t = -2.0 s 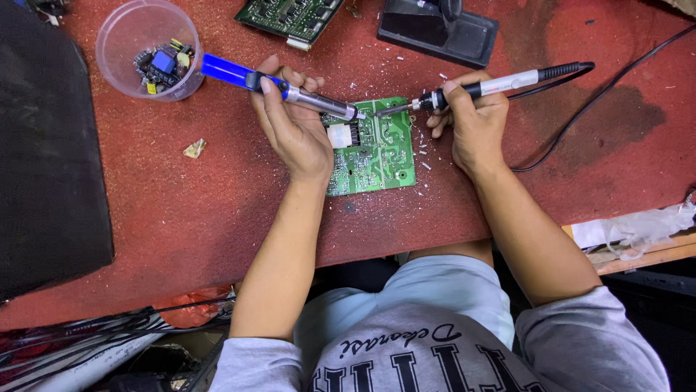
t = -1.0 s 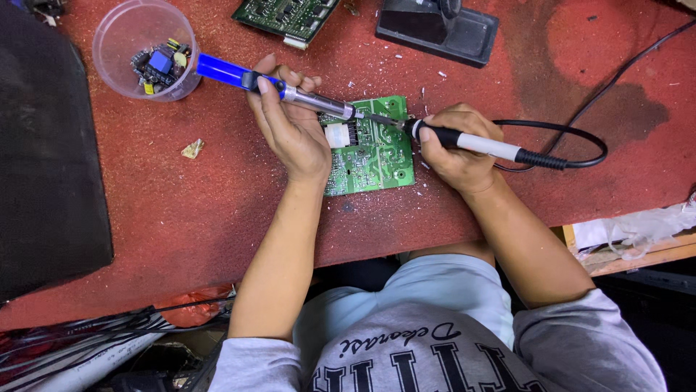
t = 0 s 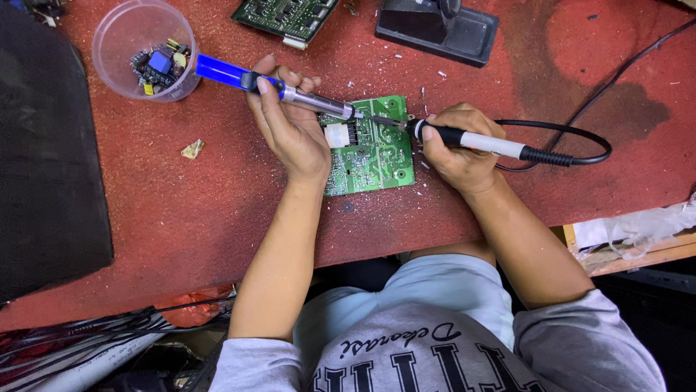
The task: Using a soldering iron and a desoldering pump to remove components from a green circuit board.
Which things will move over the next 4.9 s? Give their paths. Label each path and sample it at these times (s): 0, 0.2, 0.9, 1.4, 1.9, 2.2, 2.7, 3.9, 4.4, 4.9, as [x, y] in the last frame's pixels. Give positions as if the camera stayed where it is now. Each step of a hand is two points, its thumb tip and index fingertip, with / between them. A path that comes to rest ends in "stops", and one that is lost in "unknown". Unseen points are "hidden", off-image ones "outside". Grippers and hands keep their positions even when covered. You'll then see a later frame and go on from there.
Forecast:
blue and silver desoldering pump: [278, 91] [279, 91] [278, 91] [276, 91] [280, 90] [290, 82] [314, 78] [262, 92] [266, 92] [259, 88]
black and white soldering iron: [460, 139] [458, 140] [455, 150] [455, 150] [458, 150] [473, 140] [481, 137] [475, 81] [475, 81] [478, 95]
left hand: [261, 87]/[269, 62] [260, 87]/[269, 62] [258, 87]/[267, 63] [256, 88]/[266, 62] [257, 88]/[272, 61] [258, 85]/[290, 56] [295, 73]/[328, 57] [218, 77]/[257, 60] [218, 77]/[258, 62] [212, 81]/[252, 62]
right hand: [424, 124]/[433, 125] [423, 125]/[433, 124] [416, 134]/[426, 126] [418, 132]/[427, 128] [420, 133]/[430, 127] [435, 121]/[445, 117] [445, 118]/[452, 115] [448, 73]/[450, 84] [447, 73]/[449, 83] [444, 87]/[451, 93]

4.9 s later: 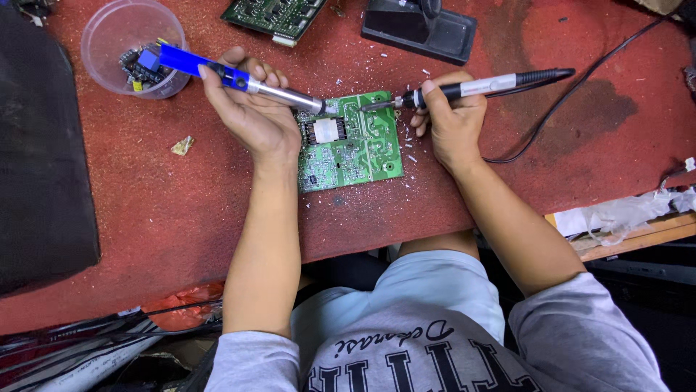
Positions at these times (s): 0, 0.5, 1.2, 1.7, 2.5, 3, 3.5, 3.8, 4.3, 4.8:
blue and silver desoldering pump: [248, 83] [253, 80] [252, 81] [253, 81] [254, 81] [269, 73] [287, 63] [329, 34] [250, 54] [225, 82]
black and white soldering iron: [458, 90] [457, 84] [457, 87] [457, 88] [456, 86] [458, 87] [474, 81] [493, 79] [482, 77] [460, 77]
left hand: [201, 75]/[241, 57] [212, 74]/[249, 56] [213, 73]/[250, 58] [213, 73]/[250, 58] [213, 75]/[251, 58] [230, 65]/[268, 50] [257, 52]/[293, 36] [351, 37]/[344, 4] [205, 32]/[244, 12] [151, 67]/[231, 84]
right hand: [426, 83]/[433, 89] [431, 76]/[435, 80] [430, 78]/[434, 85] [428, 79]/[434, 86] [428, 77]/[434, 83] [428, 79]/[432, 86] [448, 70]/[454, 76] [469, 64]/[471, 71] [459, 65]/[458, 72] [433, 69]/[439, 75]

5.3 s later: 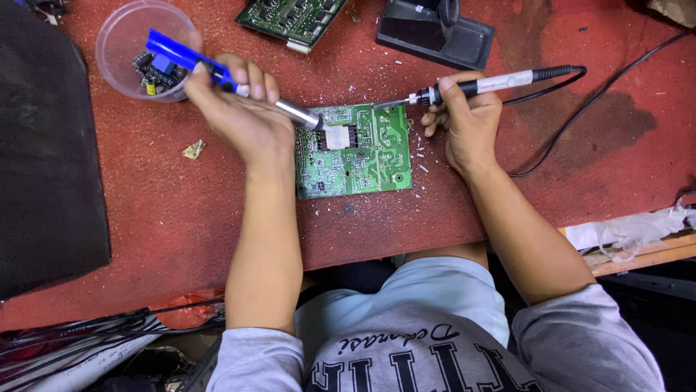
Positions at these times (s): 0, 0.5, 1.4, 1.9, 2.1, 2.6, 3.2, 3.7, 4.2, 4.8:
blue and silver desoldering pump: [237, 85] [272, 72] [276, 71] stops
black and white soldering iron: [472, 87] [465, 91] [462, 92] [460, 96] [459, 98] [459, 100] [460, 99] [458, 101] [456, 109] [459, 107]
left hand: [200, 69]/[195, 34] [242, 61]/[259, 32] [251, 60]/[266, 33] stops
right hand: [443, 80]/[446, 85] [436, 85]/[439, 86] [435, 86]/[439, 88] [431, 90]/[437, 92] [430, 92]/[435, 93] [429, 93]/[435, 95] [430, 92]/[436, 93] [428, 96]/[434, 95] [422, 104]/[425, 100] [428, 101]/[434, 98]

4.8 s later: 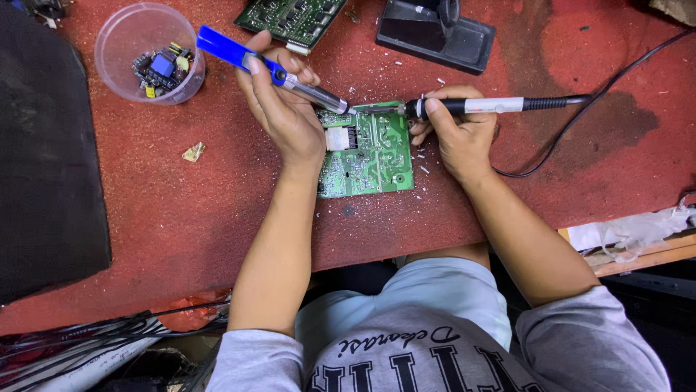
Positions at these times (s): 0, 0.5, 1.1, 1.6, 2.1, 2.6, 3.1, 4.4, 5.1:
blue and silver desoldering pump: [277, 75] [288, 71] [274, 61] [235, 94] [236, 83] [241, 64] [262, 68] [249, 79] [236, 80]
black and white soldering iron: [460, 107] [468, 104] [486, 96] [473, 96] [473, 91] [476, 79] [475, 81] [460, 92] [450, 104]
left hand: [253, 66]/[266, 40] [266, 62]/[279, 38] [274, 45]/[258, 18] [160, 74]/[233, 86] [194, 65]/[197, 29] [222, 55]/[212, 28] [258, 56]/[256, 33] [196, 62]/[241, 38] [188, 67]/[236, 46]
right hand: [428, 102]/[434, 98] [439, 96]/[445, 94] [458, 86]/[460, 87] [444, 89]/[445, 92] [447, 85]/[448, 84] [462, 71]/[452, 70] [467, 70]/[449, 77] [441, 85]/[437, 91] [424, 103]/[423, 96]

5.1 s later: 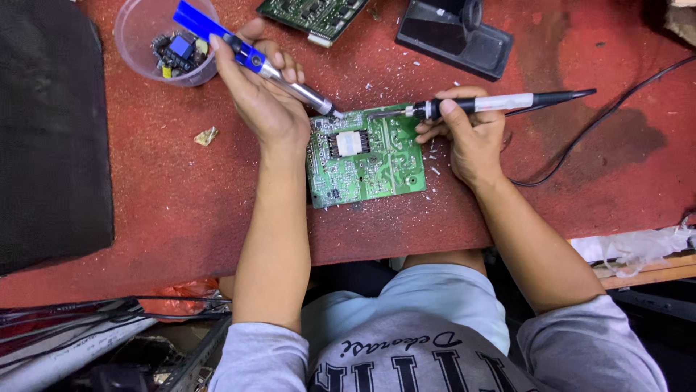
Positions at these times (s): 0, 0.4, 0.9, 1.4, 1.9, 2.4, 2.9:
blue and silver desoldering pump: [260, 64] [260, 63] [259, 65] [258, 66] [257, 66] [244, 67] [228, 77]
black and white soldering iron: [469, 106] [465, 108] [459, 114] [448, 126] [448, 124] [458, 117] [467, 109]
left hand: [215, 46]/[263, 30] [215, 47]/[260, 27] [218, 43]/[265, 28] [217, 41]/[262, 26] [216, 41]/[261, 27] [204, 47]/[245, 32] [186, 66]/[214, 42]
right hand: [443, 103]/[442, 96] [436, 107]/[436, 97] [431, 116]/[430, 104] [418, 128]/[418, 112] [418, 127]/[419, 112] [430, 117]/[429, 106] [441, 106]/[437, 99]

